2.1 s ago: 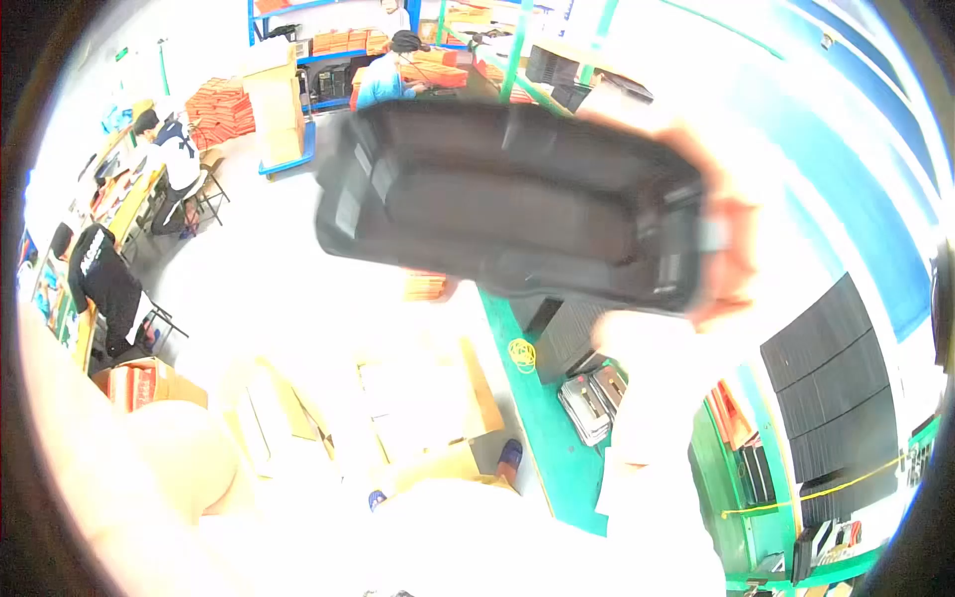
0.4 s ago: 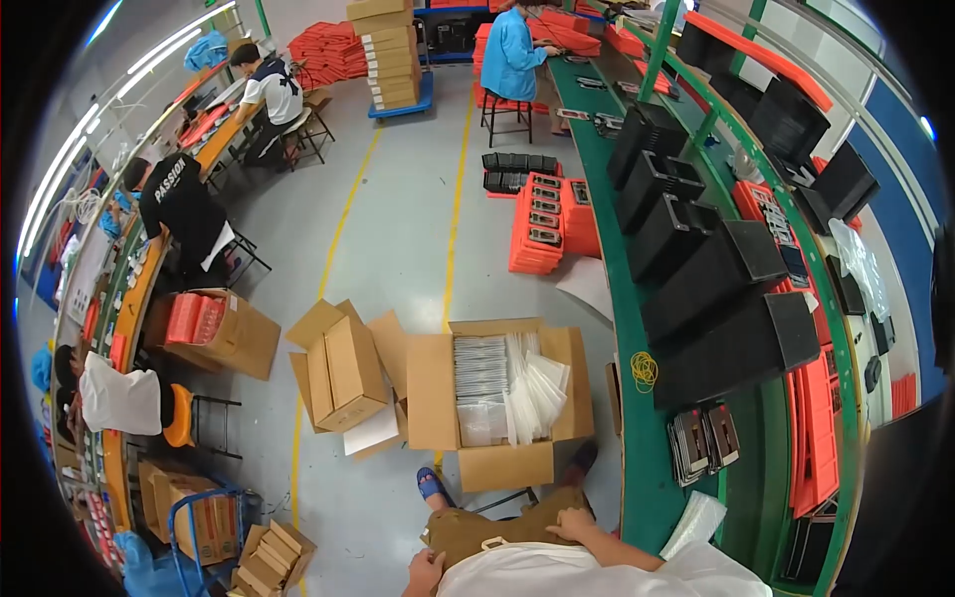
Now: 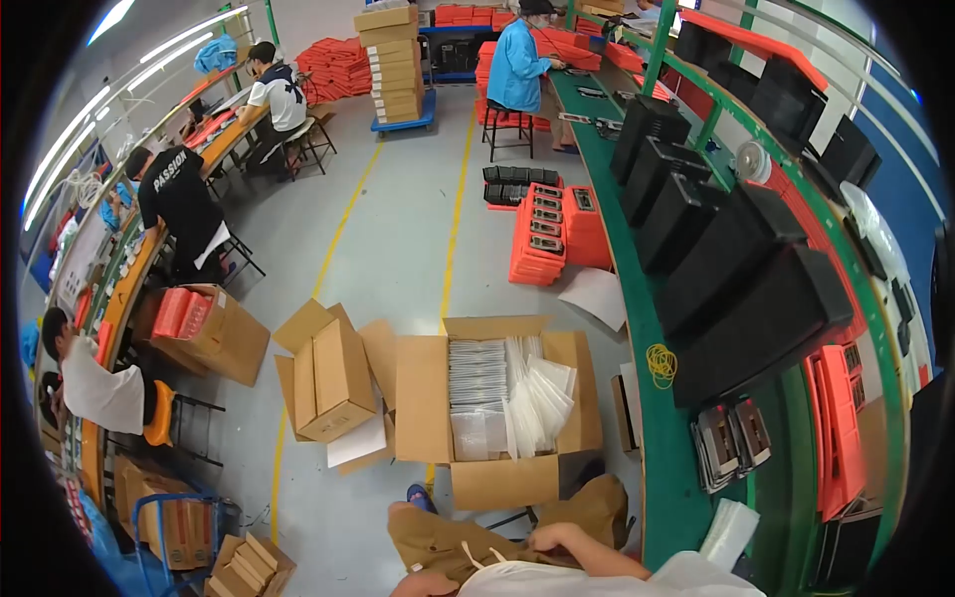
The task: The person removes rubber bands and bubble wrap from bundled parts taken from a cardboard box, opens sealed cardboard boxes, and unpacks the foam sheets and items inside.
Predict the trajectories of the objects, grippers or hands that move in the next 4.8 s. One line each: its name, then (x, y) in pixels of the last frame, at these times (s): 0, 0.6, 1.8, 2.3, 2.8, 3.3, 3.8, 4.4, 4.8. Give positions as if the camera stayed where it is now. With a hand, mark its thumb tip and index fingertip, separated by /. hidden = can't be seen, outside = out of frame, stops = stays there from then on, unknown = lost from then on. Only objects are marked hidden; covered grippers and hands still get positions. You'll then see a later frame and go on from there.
stack of dark phone back panels: (477, 398) (477, 398) (477, 398) (477, 398) (478, 402) (477, 399) (480, 410) (495, 392) (504, 462)
bunch of bubble wrap sleeves: hidden hidden (471, 402) (471, 402) (474, 401) (473, 399) (476, 409) (495, 398) (512, 465)
yellow rubber band: hidden hidden hidden hidden hidden hidden hidden (495, 406) (504, 465)
left hand: (455, 585)/(453, 587) (496, 561)/(492, 556) (484, 512)/(482, 508) (484, 516)/(483, 516) (483, 516)/(481, 516) (483, 515)/(480, 514) (483, 515)/(481, 515) (486, 505)/(483, 497) (484, 462)/(491, 450)
right hand: (532, 551)/(534, 553) (523, 527)/(524, 536) (486, 448)/(483, 441) (470, 419)/(465, 392) (471, 415)/(465, 390) (465, 412)/(456, 405) (473, 412)/(468, 394) (500, 399)/(506, 364) (517, 452)/(526, 426)

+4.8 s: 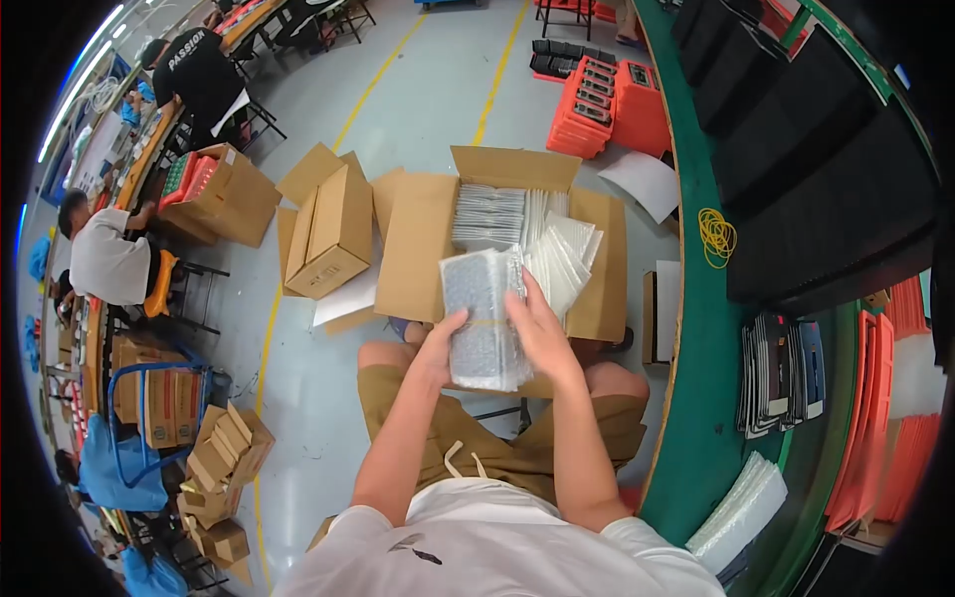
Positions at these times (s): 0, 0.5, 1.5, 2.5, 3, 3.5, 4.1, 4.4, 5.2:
stack of dark phone back panels: (485, 318) (482, 324) (404, 345) (401, 335) (398, 346) (338, 377) (502, 279) (489, 284) (478, 258)
bunch of bubble wrap sleeves: (485, 313) (482, 319) (405, 343) (406, 333) (401, 344) (342, 375) (502, 279) (489, 284) (478, 256)
yellow rubber band: (485, 324) (477, 314) (414, 361) (719, 227) hidden hidden hidden hidden hidden
left hand: (459, 314)/(475, 304) (448, 300)/(478, 294) (387, 332)/(410, 321) (370, 327)/(396, 301) (365, 341)/(385, 311) (307, 386)/(325, 361) (502, 307)/(486, 268) (499, 317)/(487, 276) (500, 306)/(473, 247)
right hand: (503, 303)/(523, 272) (513, 325)/(522, 325) (413, 391)/(431, 391) (720, 231)/(725, 236) (556, 325)/(568, 336) (548, 300)/(546, 296) (519, 311)/(530, 276) (496, 321)/(515, 272) (485, 312)/(512, 245)

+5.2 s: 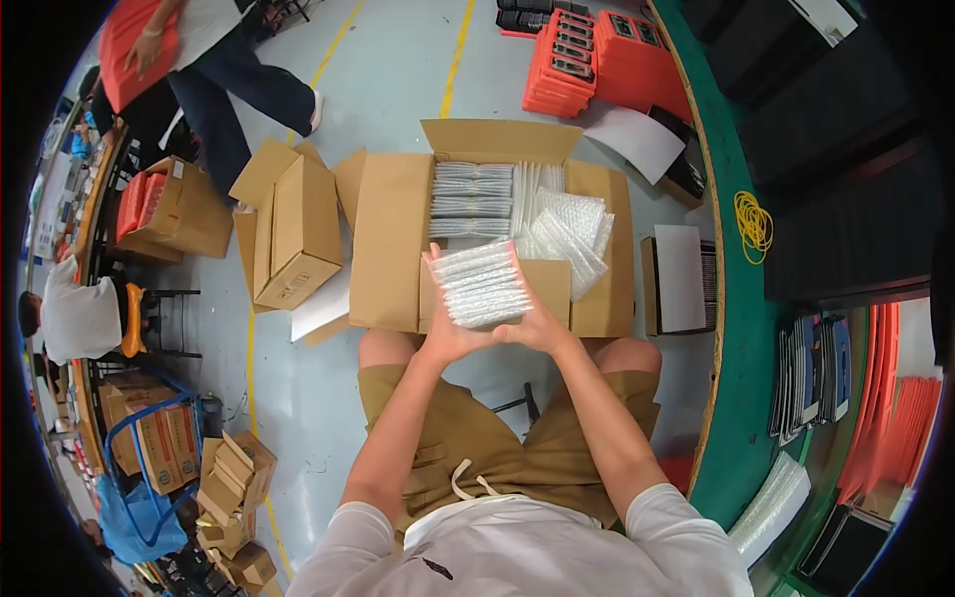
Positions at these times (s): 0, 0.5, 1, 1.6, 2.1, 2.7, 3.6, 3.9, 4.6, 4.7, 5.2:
stack of dark phone back panels: (479, 287) (471, 284) hidden hidden hidden (428, 299) (444, 407) (430, 391) (453, 392) (470, 407) (500, 523)
bunch of bubble wrap sleeves: (479, 284) (472, 280) (482, 286) (481, 285) (455, 294) (616, 207) (465, 289) (471, 282) stops
left hand: (507, 327)/(464, 252) (495, 322)/(458, 260) (499, 327)/(491, 294) (499, 322)/(492, 294) (486, 317)/(484, 291) (430, 298)/(439, 283) (451, 421)/(441, 401) (448, 406)/(436, 386) (462, 390)/(460, 369) (483, 406)/(483, 377) (443, 524)/(488, 489)
right hand: (490, 340)/(512, 245) (477, 319)/(492, 236) (476, 315)/(476, 256) (474, 316)/(472, 247) (474, 329)/(475, 253) (643, 204)/(652, 195) (439, 271)/(471, 259) (462, 260)/(490, 250) (449, 334)/(445, 320) (464, 382)/(460, 353) (501, 482)/(477, 452)

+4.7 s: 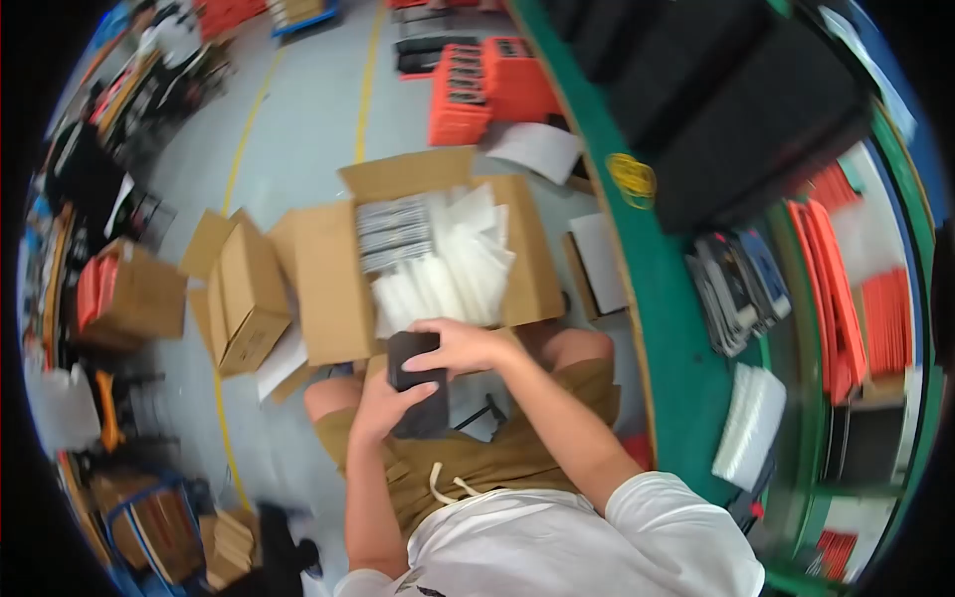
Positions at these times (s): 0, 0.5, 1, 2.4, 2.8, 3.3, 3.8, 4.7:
stack of dark phone back panels: (418, 384) (462, 470) (431, 444) (687, 304) stops
stack of dark phone back panels: (395, 246) (395, 246) (395, 246) (393, 245) (393, 247) (406, 221) (537, 317) (401, 412)
bunch of bubble wrap sleeves: (395, 246) (395, 246) (395, 246) (393, 245) (393, 247) (406, 221) (537, 311) (400, 409)
yellow rubber band: hidden hidden hidden hidden hidden hidden (535, 325) (396, 412)
left hand: (432, 387)/(427, 365) (422, 499)/(459, 466) (421, 470)/(404, 396) (436, 404)/(437, 363) (434, 401)/(436, 360) (426, 380)/(427, 354) (441, 311)/(433, 283) (370, 412)/(391, 390)
right hand: (408, 364)/(403, 347) (462, 445)/(436, 427) (458, 462)/(439, 395) (397, 253)/(384, 234) (402, 257)/(391, 233) (438, 238)/(428, 188) (531, 347)/(543, 300) (430, 415)/(438, 406)

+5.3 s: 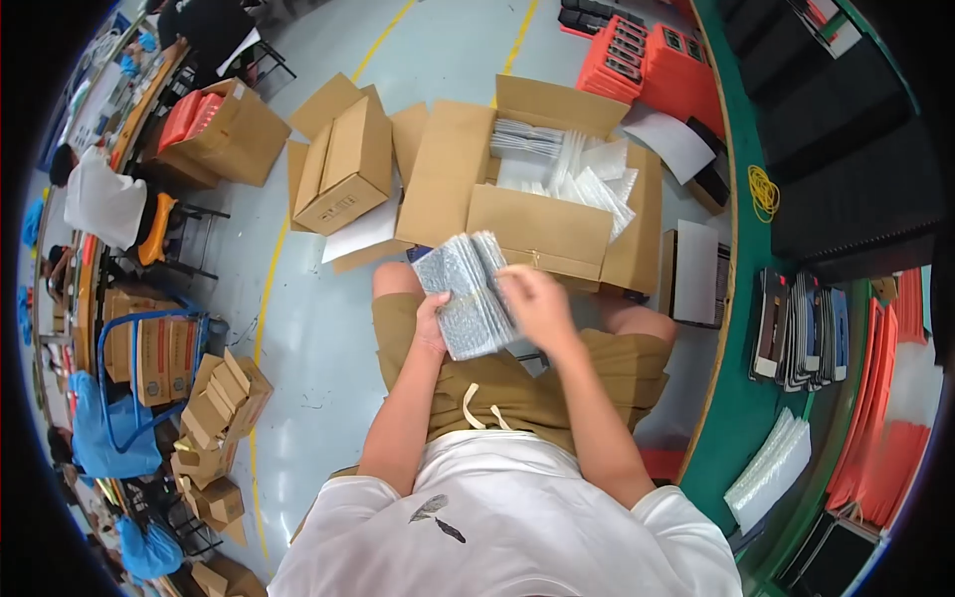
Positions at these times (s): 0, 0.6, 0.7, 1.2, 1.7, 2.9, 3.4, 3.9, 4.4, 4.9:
stack of dark phone back panels: (470, 296) (452, 274) (455, 273) (452, 272) (465, 275) (530, 210) (533, 207) (531, 209) (532, 213) hidden
bunch of bubble wrap sleeves: (470, 293) (452, 274) (455, 273) (452, 272) (465, 275) (531, 209) stops
yellow rubber band: (477, 291) (514, 323) (521, 318) (767, 133) hidden hidden hidden hidden hidden hidden
left hand: (440, 288)/(462, 276) (417, 265)/(441, 252) (421, 265)/(445, 252) (415, 266)/(441, 249) (431, 263)/(457, 252) (531, 260)/(523, 204) (540, 246)/(522, 198) (544, 240)/(497, 171) (542, 246)/(503, 185) (537, 261)/(513, 198)
right hand: (503, 280)/(507, 286) (536, 345)/(547, 349) (538, 333)/(549, 335) (765, 128)/(776, 139) (746, 141)/(759, 141) (532, 233)/(561, 182) (535, 233)/(564, 177) (532, 242)/(552, 186) (531, 244)/(545, 179) (529, 230)/(533, 184)

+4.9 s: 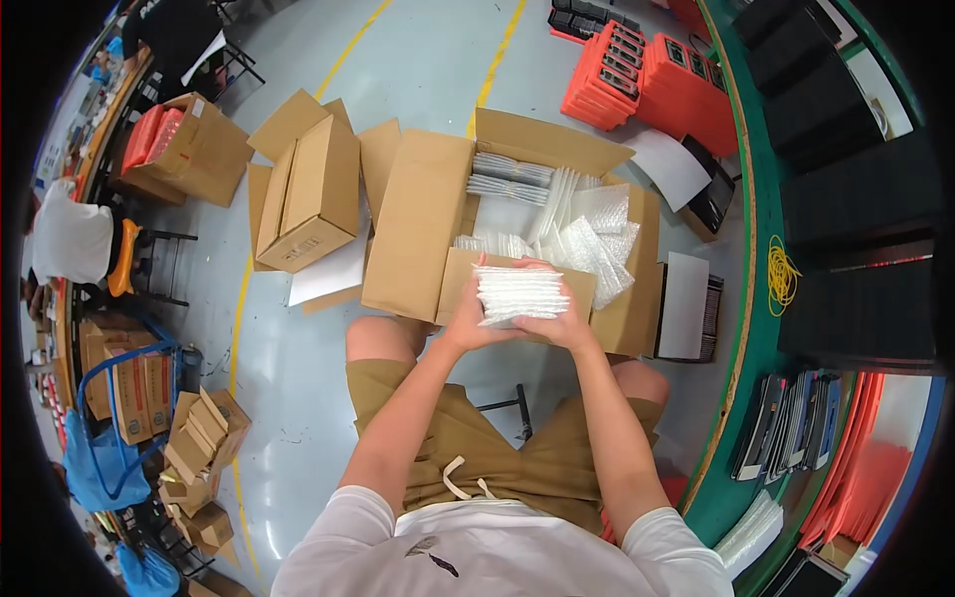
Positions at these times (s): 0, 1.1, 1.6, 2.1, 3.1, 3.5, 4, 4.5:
large open cardboard box: (516, 231) (516, 231) (516, 231) (515, 234) (519, 253) stops
stack of dark phone back panels: hidden hidden hidden (481, 280) (450, 395) (463, 394) (440, 370) (570, 473)
bunch of bubble wrap sleeves: (519, 293) (532, 302) (564, 292) (645, 229) (502, 271) (508, 286) (501, 277) (501, 277)
left hand: (519, 339)/(493, 263) (509, 302)/(511, 282) (516, 314)/(507, 283) (489, 283)/(488, 261) (454, 401)/(456, 378) (466, 394)/(471, 374) (442, 375)/(445, 352) (521, 448)/(562, 445)
right hand: (511, 329)/(518, 267) (514, 338)/(524, 275) (603, 323)/(598, 252) (670, 228)/(678, 213) (506, 283)/(486, 286) (521, 316)/(508, 321) (489, 326)/(469, 308) (544, 498)/(515, 406)

